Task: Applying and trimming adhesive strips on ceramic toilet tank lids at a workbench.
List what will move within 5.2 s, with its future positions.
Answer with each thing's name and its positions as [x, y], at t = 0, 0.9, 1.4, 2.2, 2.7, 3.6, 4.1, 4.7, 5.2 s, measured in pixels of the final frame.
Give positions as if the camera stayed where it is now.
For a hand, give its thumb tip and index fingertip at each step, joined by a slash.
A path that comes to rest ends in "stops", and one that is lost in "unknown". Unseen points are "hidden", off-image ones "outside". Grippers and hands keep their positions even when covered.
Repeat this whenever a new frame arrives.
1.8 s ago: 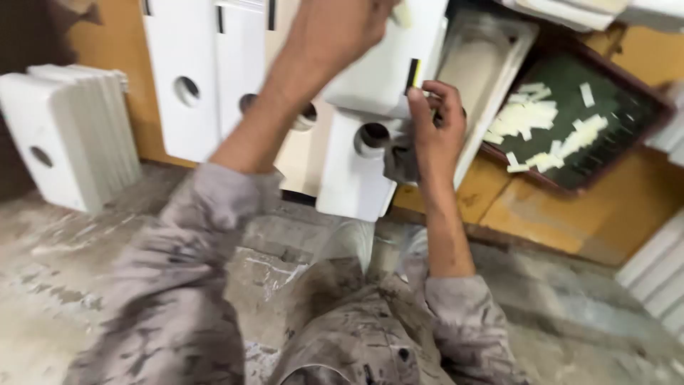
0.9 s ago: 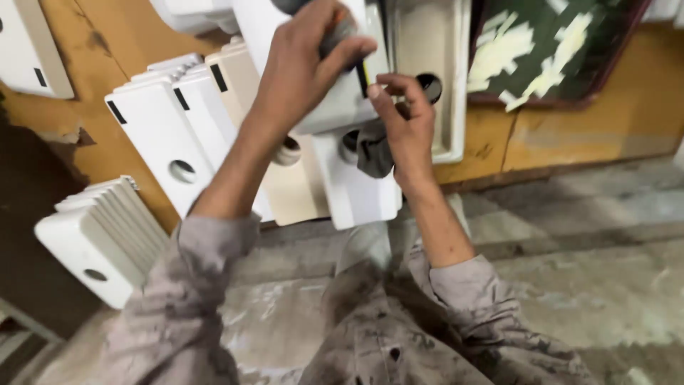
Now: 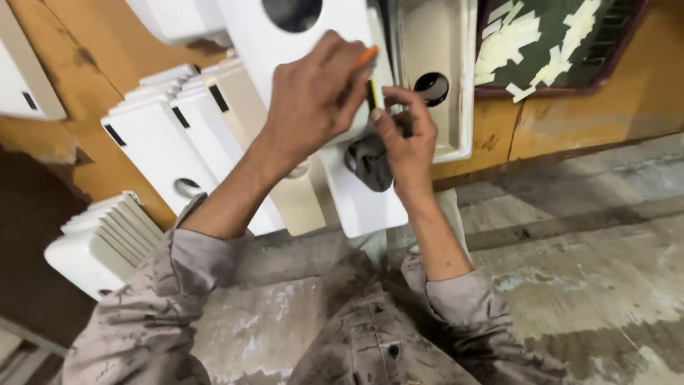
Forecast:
white tank lid with black-yellow label: [296, 27] outside [296, 101] [418, 167] [406, 156] [422, 171] [427, 174] outside outside
dark grey cloth: [370, 163] [367, 165] [461, 279] [512, 160] [483, 124] [474, 140] [480, 138] [482, 120] [472, 126]
grey scraper with orange and blue edges: [361, 64] [324, 12] [376, 202] [458, 159] [426, 148] [434, 152] [434, 155] [431, 151] [423, 152]
left hand: [372, 78]/[370, 57] [324, 7]/outside [395, 213]/[392, 197] [460, 157]/[454, 153] [433, 147]/[427, 150] [437, 150]/[429, 152] [435, 150]/[429, 152] [431, 146]/[425, 151] [431, 150]/[422, 152]
right hand: [374, 113]/[382, 92] [345, 127]/[382, 71] [438, 242]/[475, 163] [499, 149]/[476, 126] [463, 125]/[447, 114] [444, 138]/[447, 129] [451, 137]/[448, 129] [467, 111]/[466, 110] [478, 132]/[460, 129]

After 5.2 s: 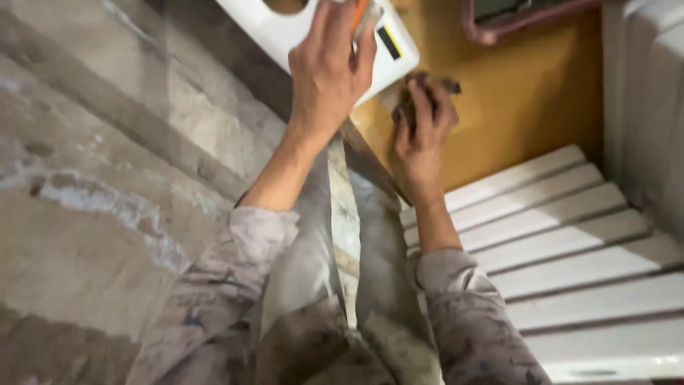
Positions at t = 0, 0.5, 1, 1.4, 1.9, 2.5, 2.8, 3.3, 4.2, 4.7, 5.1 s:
dark grey cloth: [419, 102] [415, 96] [385, 35] [393, 64] hidden hidden hidden hidden hidden hidden hidden
grey scraper with orange and blue edges: [364, 19] [378, 36] outside hidden hidden hidden hidden hidden hidden hidden hidden
left hand: [373, 39]/[369, 14] [376, 32]/[372, 11] outside unknown
right hand: [404, 115]/[413, 83] [412, 113]/[405, 86] [395, 57]/[378, 22] [385, 84]/[374, 56] unknown

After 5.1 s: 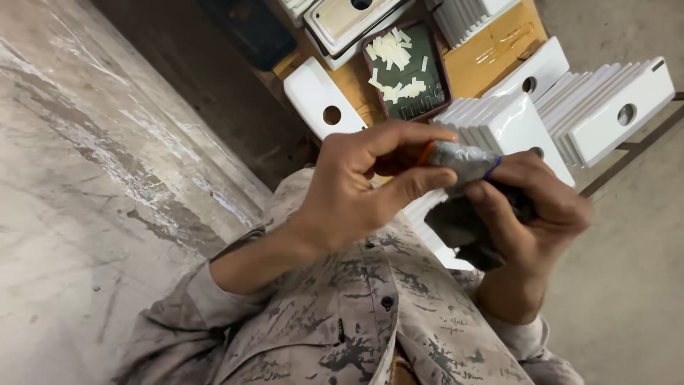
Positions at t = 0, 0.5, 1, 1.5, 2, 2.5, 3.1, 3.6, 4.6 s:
white tank lid with black-yellow label: [326, 107] [326, 107] [326, 107] [326, 107] [364, 122] [377, 152] [536, 15] outside [480, 35]
dark grey cloth: [472, 225] [404, 182] [365, 150] [356, 161] [328, 146] [342, 212] [506, 61] [516, 2] hidden
grey scraper with orange and blue edges: [460, 160] [328, 122] [317, 123] [311, 123] hidden hidden [355, 151] [284, 173] [310, 176]
left hand: [444, 179]/[448, 139] [332, 124]/[328, 113] [317, 118]/[314, 118] [315, 127]/[312, 120] [313, 129]/[318, 108] [299, 193]/[311, 172] [369, 153]/[372, 146] [291, 176]/[294, 172] [312, 180]/[322, 175]
right hand: [473, 183]/[480, 175] [413, 177]/[415, 168] [359, 159]/[360, 152] [354, 173]/[353, 163] [333, 142]/[329, 140] [349, 195]/[352, 187] [504, 32]/[510, 30] outside [404, 195]/[400, 188]

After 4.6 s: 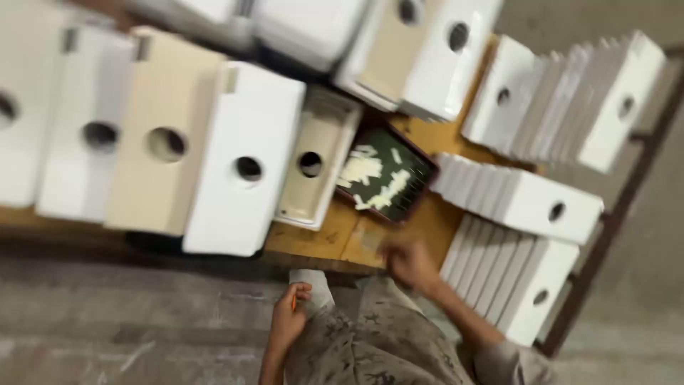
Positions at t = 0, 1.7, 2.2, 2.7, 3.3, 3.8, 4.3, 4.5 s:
flat white tank lid: [500, 94] [538, 135] [367, 238] [350, 218] [349, 217] [361, 209] stops
dark grey cloth: hidden hidden [354, 250] [389, 239] [423, 228] [411, 231] [405, 230] [403, 232]
grey scraper with orange and blue edges: [295, 303] hidden [304, 269] [343, 231] [380, 195] [376, 225] stops
black adhesive strip: hidden hidden hidden hidden [389, 185] [390, 215] [388, 220] [384, 218]
left hand: [302, 304]/[307, 289] [338, 208]/[311, 191] [312, 260]/[312, 258] [395, 178]/[393, 176] [385, 188]/[383, 189] [386, 221]/[385, 219] stops
right hand: [398, 252]/[387, 248] [563, 159]/[519, 134] [359, 225]/[357, 237] [364, 235]/[363, 231] [404, 211]/[399, 211] [397, 214]/[390, 216] [391, 225]/[387, 223] [388, 227]/[388, 224]

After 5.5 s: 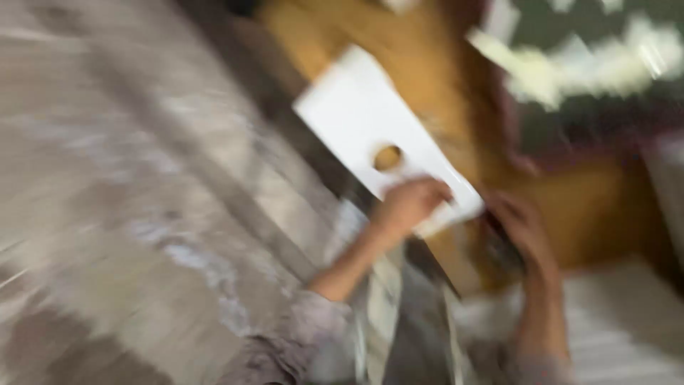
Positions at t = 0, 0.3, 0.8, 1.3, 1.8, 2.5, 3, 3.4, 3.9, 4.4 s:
flat white tank lid: [385, 148] [402, 136] [401, 131] [406, 140] [401, 139] [403, 132] [403, 131] [401, 139] stops
dark grey cloth: [502, 246] [513, 242] [499, 242] [487, 239] [489, 239] [491, 233] [490, 229] [484, 241] [481, 238] [484, 236]
grey scraper with orange and blue edges: hidden hidden [455, 162] [468, 196] [476, 191] [466, 173] [478, 185] [467, 195] [472, 192] [439, 172]
black adhesive strip: [558, 200] [552, 206] [538, 206] [521, 209] [517, 207] [511, 205] stops
left hand: [441, 196]/[444, 194] [471, 193]/[468, 191] [501, 138]/[497, 133] [484, 175]/[467, 174] [480, 186]/[476, 173] [472, 187]/[469, 176] [479, 191]/[477, 180] [478, 199]/[475, 188] [469, 188]/[467, 175] [439, 171]/[431, 157]
right hand: [490, 200]/[480, 197] [497, 198]/[486, 189] [484, 197]/[487, 190] [483, 193]/[486, 191] [485, 195]/[482, 188] [484, 194]/[478, 188] [494, 187]/[482, 181] [499, 192]/[484, 191] [492, 193]/[478, 194] [512, 205]/[505, 201]

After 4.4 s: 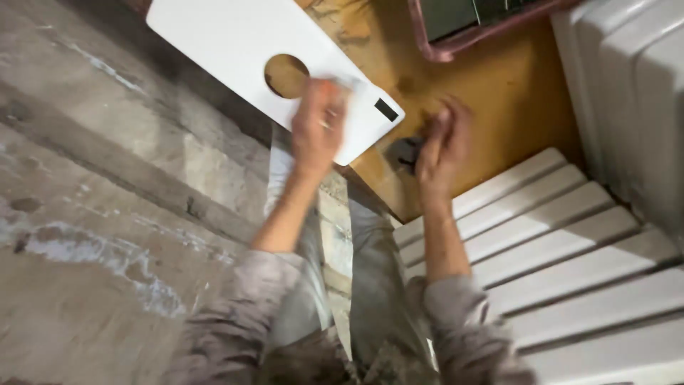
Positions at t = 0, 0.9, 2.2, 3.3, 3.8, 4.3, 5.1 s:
flat white tank lid: [280, 66] [291, 45] hidden hidden hidden hidden hidden
flat white tank lid: hidden hidden outside outside outside outside [346, 82]
dark grey cloth: [408, 153] [348, 62] hidden outside outside hidden hidden
grey scraper with orange and blue edges: [340, 94] [264, 4] hidden hidden hidden hidden hidden
left hand: [339, 93]/[324, 77] [272, 14]/outside [268, 38]/outside [302, 5]/outside [322, 21]/outside [328, 1]/outside outside
right hand: [427, 110]/[421, 108] [358, 95]/[351, 56] unknown

